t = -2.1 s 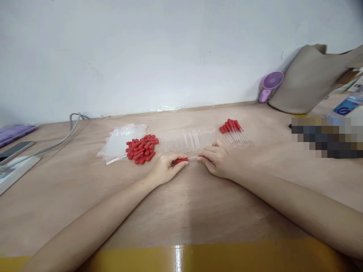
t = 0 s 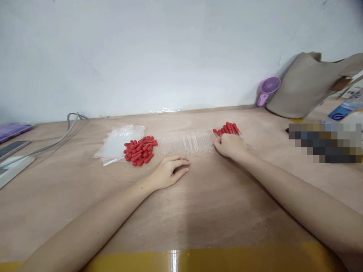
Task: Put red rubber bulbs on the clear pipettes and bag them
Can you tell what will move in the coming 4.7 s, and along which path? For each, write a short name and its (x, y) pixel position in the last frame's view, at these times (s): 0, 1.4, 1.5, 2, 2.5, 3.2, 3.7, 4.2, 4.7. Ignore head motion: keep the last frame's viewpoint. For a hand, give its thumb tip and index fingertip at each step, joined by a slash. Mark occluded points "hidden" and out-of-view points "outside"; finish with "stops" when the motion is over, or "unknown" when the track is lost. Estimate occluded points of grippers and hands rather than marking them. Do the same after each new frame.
red rubber bulb: hidden hidden hidden (184, 164) (181, 156) (183, 162) (181, 161) (182, 163) (210, 128)
clear pipette: hidden (203, 144) (202, 143) (201, 151) (195, 155) (195, 160) (195, 159) (195, 162) (219, 137)
left hand: (188, 170)/(193, 165) (151, 142)/(146, 146) (151, 141)/(146, 145) (186, 170)/(188, 161) (184, 157)/(183, 156) (187, 165)/(187, 163) (186, 164)/(187, 161) (188, 167)/(188, 164) (186, 164)/(188, 156)
right hand: (216, 139)/(221, 146) (208, 147)/(205, 147) (208, 146)/(204, 145) (205, 152)/(203, 153) (200, 160)/(195, 157) (202, 161)/(196, 162) (201, 160)/(197, 162) (198, 162)/(195, 165) (219, 138)/(220, 143)

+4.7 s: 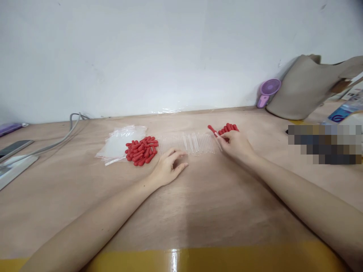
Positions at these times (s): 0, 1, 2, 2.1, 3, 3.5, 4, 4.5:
red rubber bulb: (211, 128) (217, 134) (213, 135) stops
clear pipette: hidden hidden (215, 137) (214, 135) (195, 154) (196, 157) (197, 158) (196, 160)
left hand: (186, 164)/(188, 156) (190, 167)/(192, 166) (144, 144)/(138, 148) (143, 144)/(138, 148) (184, 157)/(186, 154) (185, 159)/(188, 160) (189, 163)/(190, 158) (189, 165)/(190, 162)
right hand: (219, 138)/(220, 144) (215, 139)/(220, 144) (217, 140)/(214, 138) (217, 141)/(214, 135) (201, 156)/(198, 156) (200, 158)/(198, 161) (200, 158)/(198, 157) (199, 161)/(199, 164)

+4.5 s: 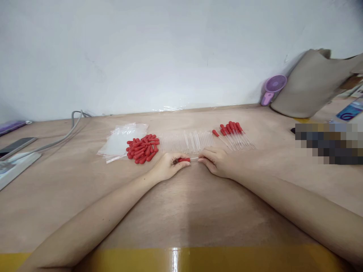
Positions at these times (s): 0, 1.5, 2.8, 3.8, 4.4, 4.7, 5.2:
red rubber bulb: (184, 160) (223, 130) hidden hidden hidden hidden hidden
clear pipette: (198, 159) (230, 138) hidden hidden hidden hidden hidden
red rubber bulb: hidden hidden (154, 143) (178, 149) (181, 152) (184, 157) (183, 158)
clear pipette: hidden hidden (209, 144) (196, 147) (195, 152) (196, 156) (196, 157)
left hand: (190, 163)/(191, 160) (187, 161)/(189, 157) (155, 142)/(156, 150) (183, 152)/(177, 148) (185, 155)/(184, 153) (188, 159)/(188, 160) (188, 161)/(188, 159)
right hand: (201, 159)/(201, 162) (226, 135)/(234, 141) (208, 143)/(211, 145) (204, 150)/(203, 151) (201, 155)/(200, 157) stops

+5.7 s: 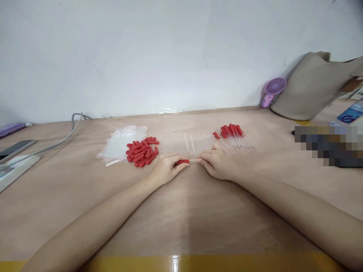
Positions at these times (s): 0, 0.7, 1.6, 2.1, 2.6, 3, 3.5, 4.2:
red rubber bulb: (183, 162) (224, 132) hidden hidden hidden hidden hidden hidden
clear pipette: (197, 160) (231, 139) hidden hidden hidden hidden hidden hidden
red rubber bulb: hidden hidden hidden (160, 144) (185, 164) (181, 156) (183, 157) (184, 161)
clear pipette: hidden hidden (217, 143) (215, 140) (203, 148) (195, 155) (196, 158) (196, 160)
left hand: (188, 164)/(189, 162) (186, 163)/(186, 154) (162, 149)/(154, 152) (161, 147)/(161, 149) (187, 166)/(189, 163) (184, 159)/(184, 158) (186, 159)/(186, 158) (189, 163)/(189, 163)
right hand: (199, 160)/(202, 165) (223, 139)/(231, 148) (217, 140)/(220, 142) (213, 146)/(208, 137) (208, 152)/(202, 148) (203, 159)/(197, 156) (203, 161)/(196, 159) (206, 160)/(197, 160)

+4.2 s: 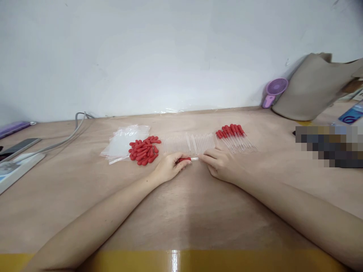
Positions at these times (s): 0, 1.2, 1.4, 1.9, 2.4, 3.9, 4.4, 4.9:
red rubber bulb: (185, 159) (185, 160) (197, 146) (221, 132) hidden hidden hidden hidden
clear pipette: (198, 159) (198, 160) (210, 147) (228, 140) hidden hidden hidden hidden
clear pipette: hidden hidden hidden hidden (214, 141) (200, 155) (198, 156) (198, 160)
left hand: (191, 161)/(190, 161) (191, 163)/(192, 161) (189, 165)/(190, 149) (192, 176)/(196, 157) (167, 148)/(164, 144) (188, 161)/(190, 159) (187, 158)/(189, 156) (189, 162)/(191, 163)
right hand: (207, 158)/(199, 159) (196, 161)/(197, 164) (210, 148)/(209, 150) (225, 136)/(231, 143) (212, 143)/(218, 146) (207, 156)/(206, 156) (203, 159)/(200, 158) (206, 158)/(199, 160)

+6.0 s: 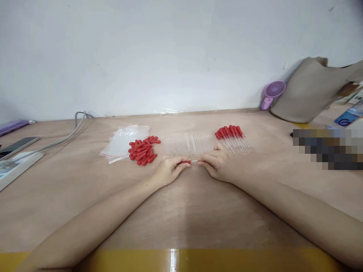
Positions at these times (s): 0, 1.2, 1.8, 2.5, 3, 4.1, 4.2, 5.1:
red rubber bulb: (185, 162) (184, 161) (185, 164) (212, 125) (229, 127) stops
clear pipette: (198, 161) (198, 159) (197, 164) (222, 134) (237, 136) stops
clear pipette: hidden hidden hidden hidden hidden (214, 139) (215, 140) (200, 149)
left hand: (189, 164)/(193, 162) (189, 164)/(191, 160) (190, 166)/(193, 163) (186, 163)/(192, 160) (186, 164)/(191, 163) (160, 151)/(160, 149) (156, 150)/(157, 150) (181, 155)/(181, 148)
right hand: (201, 161)/(201, 163) (201, 160)/(200, 162) (197, 163)/(198, 167) (221, 133)/(222, 138) (232, 133)/(236, 140) (216, 141)/(220, 142) (216, 142)/(218, 142) (209, 152)/(200, 148)

